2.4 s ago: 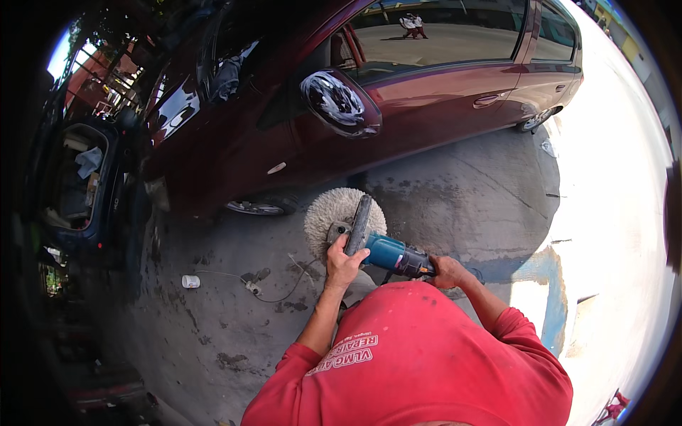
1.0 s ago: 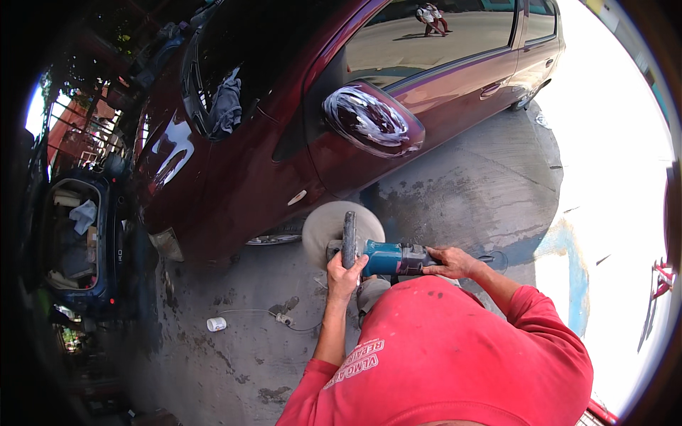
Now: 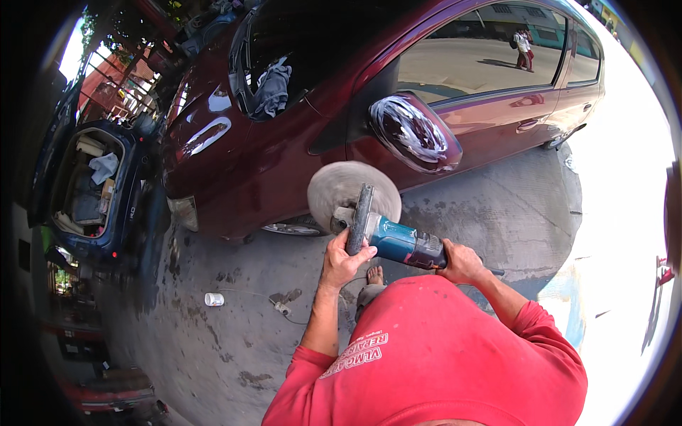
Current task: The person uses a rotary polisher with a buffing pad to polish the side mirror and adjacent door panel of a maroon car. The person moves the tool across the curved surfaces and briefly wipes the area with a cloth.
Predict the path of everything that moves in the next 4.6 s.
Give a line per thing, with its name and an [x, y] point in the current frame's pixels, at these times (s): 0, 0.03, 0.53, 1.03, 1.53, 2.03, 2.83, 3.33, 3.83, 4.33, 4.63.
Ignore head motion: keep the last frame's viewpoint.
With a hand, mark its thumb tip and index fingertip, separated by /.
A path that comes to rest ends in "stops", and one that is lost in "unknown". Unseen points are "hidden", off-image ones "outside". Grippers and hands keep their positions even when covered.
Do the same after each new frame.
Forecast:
teal rotary polisher with wool pad: [375, 227] [375, 223] [397, 210] [385, 200] [393, 202] [402, 207] [400, 206] [364, 177] [404, 206] [363, 175] [395, 209]
left hand: [375, 246]/[365, 247] [374, 239]/[365, 239] [394, 216]/[383, 219] [382, 205]/[372, 210] [396, 211]/[383, 218] [408, 221]/[395, 227] [406, 217]/[396, 220] [372, 180]/[361, 183] [419, 228]/[402, 231] [367, 174]/[361, 175] [407, 224]/[396, 227]
right hand: [440, 269]/[445, 249] [439, 267]/[445, 246] [436, 265]/[449, 239] [425, 259]/[440, 223] [438, 259]/[449, 222] [446, 258]/[454, 223] [445, 258]/[454, 224] [412, 232]/[420, 200] [444, 262]/[451, 225] [418, 229]/[426, 195] [442, 263]/[448, 228]

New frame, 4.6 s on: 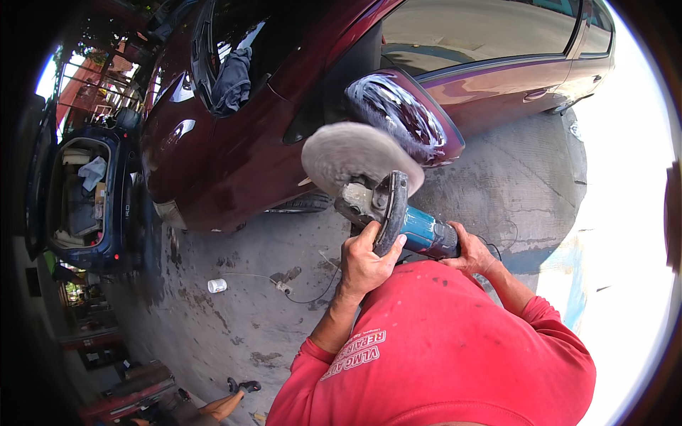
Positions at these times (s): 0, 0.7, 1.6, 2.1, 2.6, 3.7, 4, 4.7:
teal rotary polisher with wool pad: [386, 209] [380, 202] [392, 210] [353, 178] [396, 215] [427, 213] stops
left hand: [398, 234]/[386, 238] [401, 231]/[386, 234] [411, 243]/[400, 239] [370, 203]/[364, 198] [435, 244]/[428, 233] [487, 242]/[476, 223] [490, 240]/[478, 219] [485, 240]/[476, 218]
right hand: [440, 262]/[447, 221] [436, 255]/[440, 208] [422, 260]/[423, 217] [384, 226]/[385, 188] [427, 250]/[427, 207] [455, 235]/[443, 201] stops

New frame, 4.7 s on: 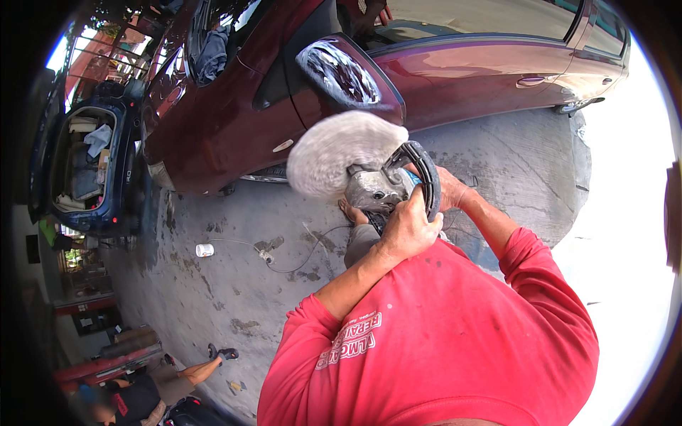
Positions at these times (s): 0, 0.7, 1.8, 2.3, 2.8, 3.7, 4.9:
teal rotary polisher with wool pad: [377, 185] [312, 147] [302, 140] [294, 132] [328, 161] [356, 172] [329, 157]
left hand: [438, 214]/[430, 189] [317, 185]/[317, 169] [304, 153]/[293, 148] [313, 154]/[301, 147] [341, 197]/[328, 186] [368, 198]/[357, 185] [330, 176]/[323, 163]
right hand: [416, 205]/[407, 175] [333, 193]/[338, 156] [318, 186]/[335, 155] [322, 179]/[324, 146] [351, 213]/[353, 176] [385, 212]/[386, 180] [360, 197]/[370, 162]

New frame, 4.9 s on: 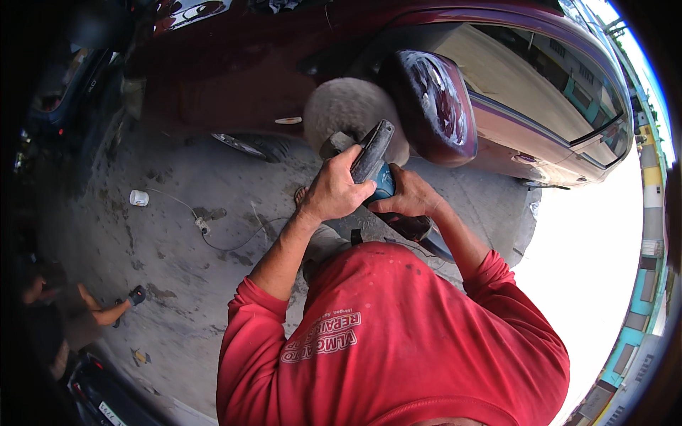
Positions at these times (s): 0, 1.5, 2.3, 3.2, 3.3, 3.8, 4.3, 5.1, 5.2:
teal rotary polisher with wool pad: [364, 162] [379, 170] [394, 198] [413, 210] [412, 210] [392, 205] [344, 128] [352, 133] [349, 121]
left hand: [373, 185]/[368, 168] [398, 226]/[397, 200] [429, 256]/[430, 220] [465, 252]/[463, 220] [465, 255]/[464, 223] [422, 255]/[426, 223] [347, 172]/[356, 148] [354, 187]/[366, 161] [348, 169]/[357, 144]
right hand: [376, 212]/[388, 179] [387, 229]/[393, 207] [403, 252]/[405, 214] [431, 244]/[422, 218] [432, 244]/[425, 215] [405, 256]/[395, 212] [336, 183]/[336, 160] [348, 190]/[351, 163] [342, 179]/[347, 156]

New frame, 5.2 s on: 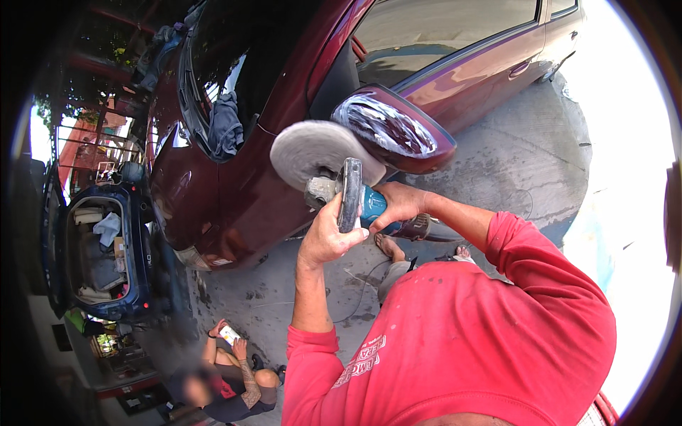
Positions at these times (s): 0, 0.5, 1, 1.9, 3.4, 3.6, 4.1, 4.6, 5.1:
teal rotary polisher with wool pad: [347, 192] [409, 220] [381, 209] [455, 206] [354, 200] [388, 216] [328, 181] [427, 201] [377, 194]
left hand: [368, 234]/[361, 210] [433, 265]/[432, 235] [425, 252]/[415, 229] [521, 216]/[509, 198] [378, 267]/[381, 234] [416, 289]/[417, 242] [279, 190]/[273, 169] [416, 218]/[399, 181] [343, 192]/[327, 163]
right hand: [377, 234]/[372, 208] [436, 257]/[429, 229] [419, 246]/[406, 210] [501, 215]/[474, 189] [385, 253]/[384, 218] [415, 276]/[408, 240] [346, 206]/[337, 193] [456, 267]/[420, 214] [406, 239]/[378, 206]

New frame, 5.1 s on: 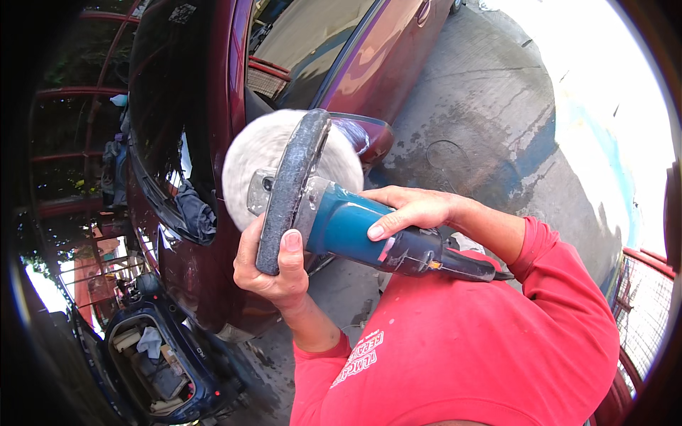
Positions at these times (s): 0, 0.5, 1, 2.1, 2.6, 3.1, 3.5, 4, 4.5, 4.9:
teal rotary polisher with wool pad: [328, 213] [366, 194] [337, 209] [385, 211] [324, 210] [384, 196] [310, 189] [373, 206] [314, 209] [275, 223]
left hand: [291, 231]/[270, 212] [372, 208]/[345, 171] [293, 214]/[267, 179] [359, 222]/[335, 179] [285, 223]/[256, 195] [376, 207]/[346, 166] [265, 185]/[239, 157] [353, 223]/[318, 186] [294, 226]/[264, 198] [215, 214]/[204, 189]
right hand: [373, 239]/[344, 218] [436, 222]/[398, 211] [376, 222]/[354, 214] [425, 228]/[399, 228] [358, 229]/[347, 221] [431, 216]/[402, 214] [342, 193]/[335, 207] [414, 220]/[388, 219] [356, 225]/[346, 217] [290, 222]/[307, 238]

